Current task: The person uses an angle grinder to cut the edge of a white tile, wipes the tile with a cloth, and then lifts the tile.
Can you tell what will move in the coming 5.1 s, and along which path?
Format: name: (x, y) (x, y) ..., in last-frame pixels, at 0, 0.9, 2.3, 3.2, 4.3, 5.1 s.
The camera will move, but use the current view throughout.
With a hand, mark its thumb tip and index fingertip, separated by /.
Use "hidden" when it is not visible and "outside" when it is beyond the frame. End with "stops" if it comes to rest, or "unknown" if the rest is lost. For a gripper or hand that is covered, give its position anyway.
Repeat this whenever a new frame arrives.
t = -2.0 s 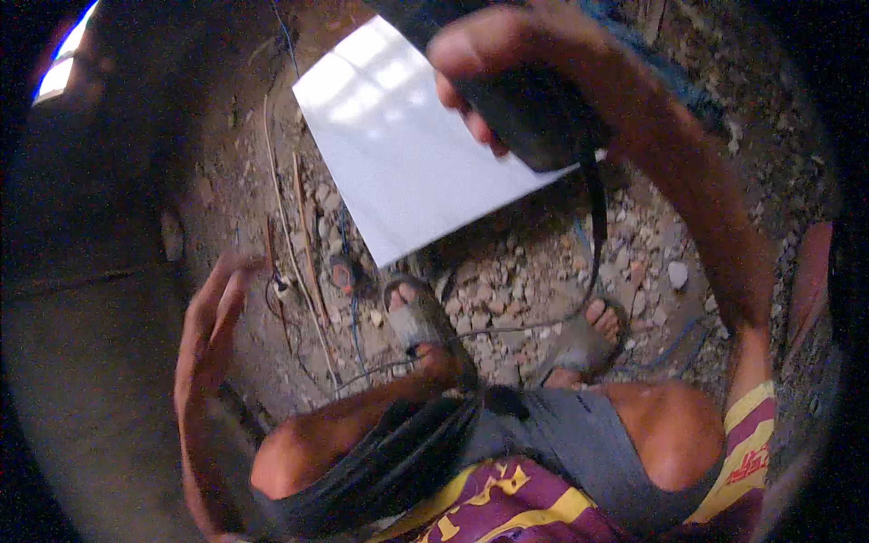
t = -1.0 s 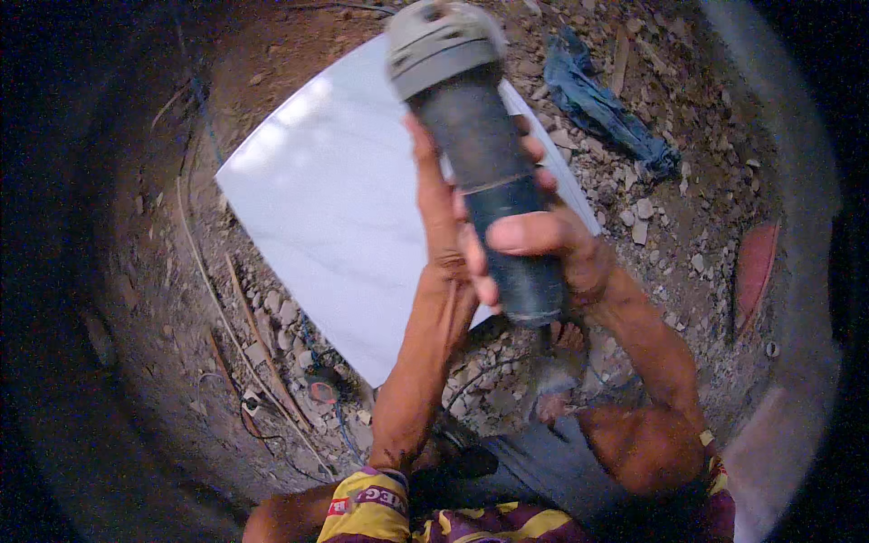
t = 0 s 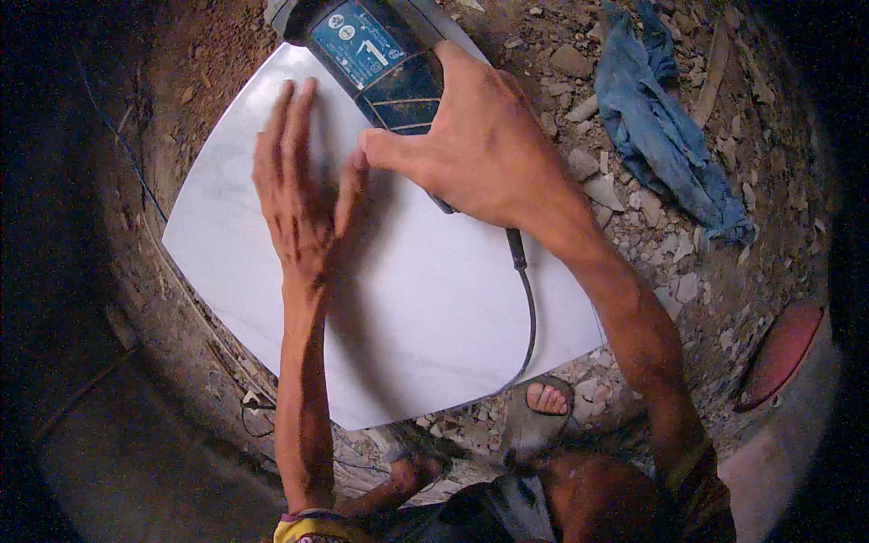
blue corded angle grinder: (377, 65) (371, 55) (370, 49) (380, 65) (402, 92) (422, 118)
left hand: (360, 149)/(299, 87) (394, 168)/(338, 92) (388, 162)/(320, 88) (372, 159)/(323, 89) (366, 153)/(318, 87) (371, 151)/(320, 87)
right hand: (373, 143)/(425, 91) (362, 135)/(430, 92) (367, 125)/(419, 107) (382, 148)/(436, 136) (400, 183)/(458, 151) (423, 206)/(482, 179)

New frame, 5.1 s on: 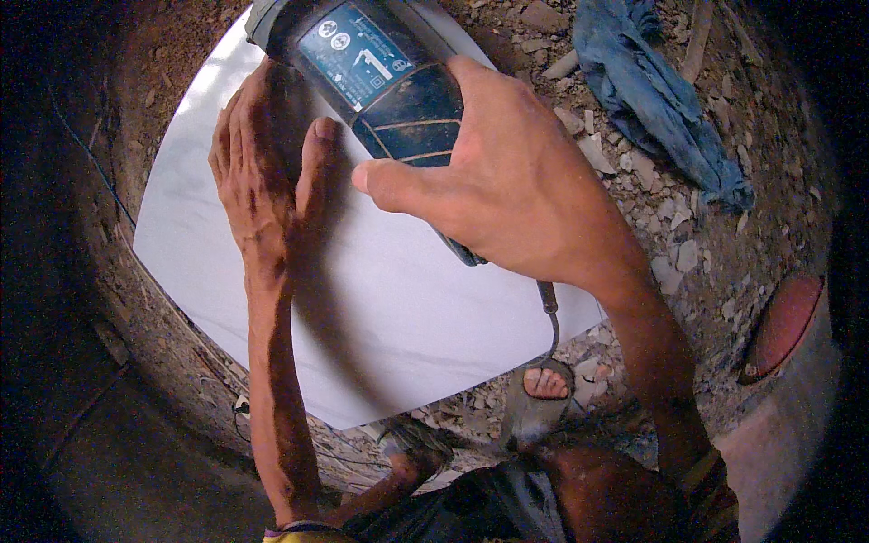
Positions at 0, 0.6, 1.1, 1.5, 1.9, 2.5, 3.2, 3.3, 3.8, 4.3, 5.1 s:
blue corded angle grinder: (377, 76) (399, 95) (416, 119) (440, 146) (451, 162) (468, 191) (490, 227) (489, 231) (474, 201) (494, 235) (509, 261)
left hand: (328, 123)/(269, 61) (329, 127)/(270, 66) (328, 121)/(265, 60) (333, 123)/(270, 59) (329, 125)/(264, 57) (307, 126)/(260, 67) (299, 109)/(250, 60) (290, 107)/(245, 61) (296, 118)/(267, 70) (308, 111)/(258, 65) (301, 113)/(269, 67)
right hand: (382, 172)/(452, 140) (408, 201)/(453, 144) (427, 229)/(470, 169) (446, 249)/(492, 204) (456, 271)/(506, 220) (474, 286)/(509, 230) (490, 321)/(520, 267) (494, 323)/(526, 267) (480, 299)/(514, 244) (497, 327)/(530, 274) (509, 346)/(539, 292)

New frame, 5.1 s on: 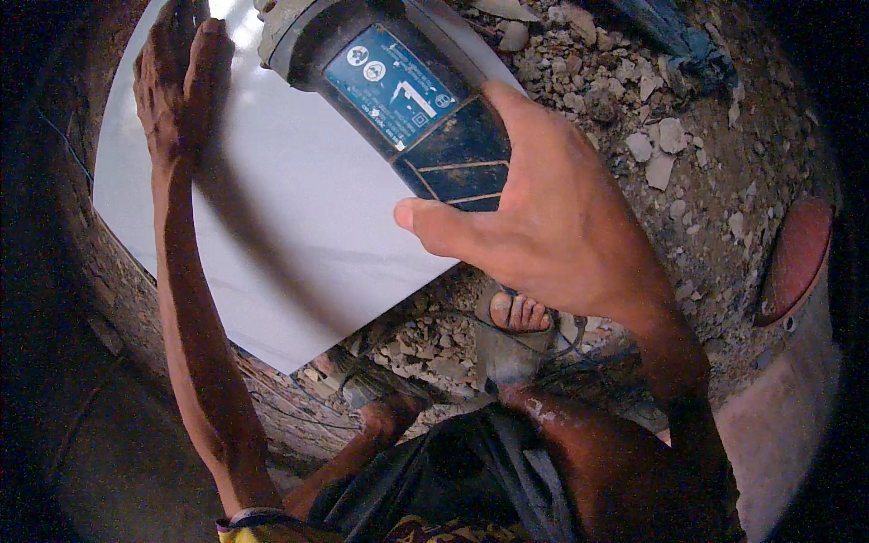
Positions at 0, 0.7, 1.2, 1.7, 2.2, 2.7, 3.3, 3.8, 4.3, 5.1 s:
blue corded angle grinder: (405, 100) (428, 131) (451, 145) (456, 165) (469, 185) (484, 197) (503, 216) (512, 229) (521, 241) (530, 254)
left hand: (208, 27)/(189, 5) (199, 25)/(167, 10) (209, 29)/(184, 1) (212, 34)/(165, 5) (244, 59)/(183, 7) (212, 40)/(166, 5) (235, 41)/outside (209, 27)/(167, 10) stops
right hand: (423, 211)/(463, 145) (449, 241)/(485, 173) (470, 245)/(502, 176) (475, 258)/(503, 194) (489, 276)/(514, 222) (501, 283)/(524, 225) (511, 302)/(539, 245) (516, 315)/(546, 256) (520, 327)/(553, 267) (535, 341)/(559, 284)

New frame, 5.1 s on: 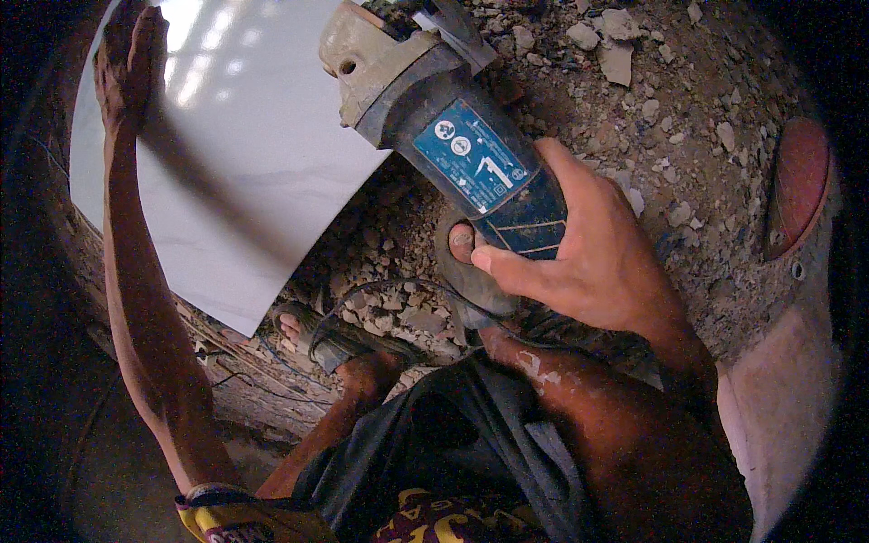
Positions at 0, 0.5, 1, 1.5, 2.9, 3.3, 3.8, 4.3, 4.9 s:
blue corded angle grinder: (470, 149) (478, 158) (490, 169) (501, 179) outside hidden hidden hidden hidden
right hand: (492, 253)/(514, 184) (504, 257)/(522, 187) (513, 274)/(532, 201) (517, 282)/(538, 206) (169, 31)/outside (140, 6)/outside outside outside outside

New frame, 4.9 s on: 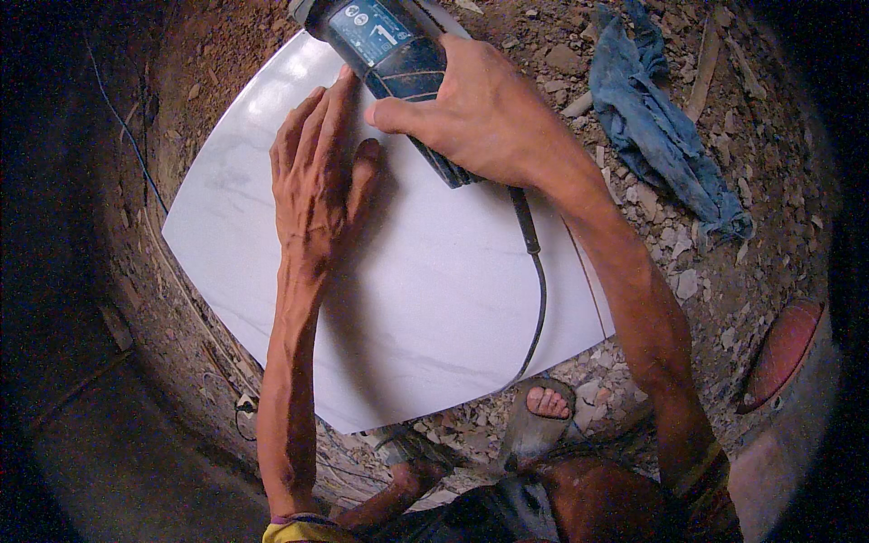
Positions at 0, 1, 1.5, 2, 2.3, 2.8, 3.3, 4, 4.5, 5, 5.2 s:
blue corded angle grinder: (384, 45) (381, 36) (378, 39) (384, 42) (386, 45) (389, 53) (399, 55) (402, 60) (403, 73) (411, 76) (410, 79)
left hand: (367, 148)/(345, 72) (371, 148)/(351, 72) (368, 148)/(347, 73) (372, 145)/(335, 72) (368, 144)/(334, 73) (369, 143)/(337, 74) (374, 140)/(335, 73) (369, 141)/(334, 73) (367, 138)/(326, 72) stops
right hand: (382, 119)/(434, 106) (370, 109)/(419, 101) (369, 112)/(423, 105) (378, 119)/(431, 112) (380, 121)/(432, 110) (381, 119)/(438, 110) (383, 107)/(446, 110) (396, 144)/(448, 139) (404, 155)/(452, 143) (409, 158)/(459, 152) (410, 161)/(459, 152)

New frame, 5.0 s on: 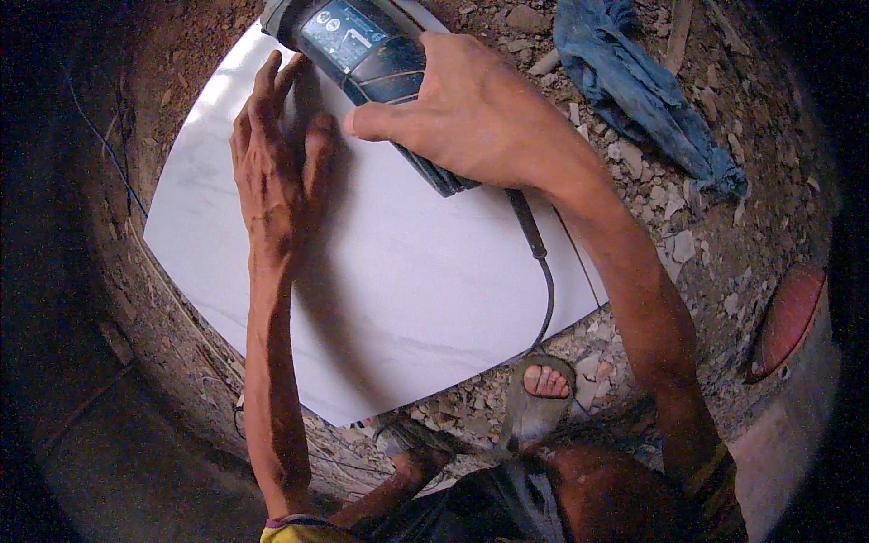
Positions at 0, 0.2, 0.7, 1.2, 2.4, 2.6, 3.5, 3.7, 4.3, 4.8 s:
blue corded angle grinder: (357, 49) (356, 52) (364, 57) (366, 60) (387, 78) (387, 84) (400, 100) (396, 97) (384, 85) (385, 81)
right hand: (360, 130)/(417, 121) (361, 133)/(417, 121) (370, 137)/(424, 126) (374, 143)/(428, 137) (396, 161)/(441, 146) (399, 167)/(444, 150) (415, 183)/(453, 169) (415, 184)/(454, 169) (401, 165)/(442, 136) (399, 166)/(443, 157)

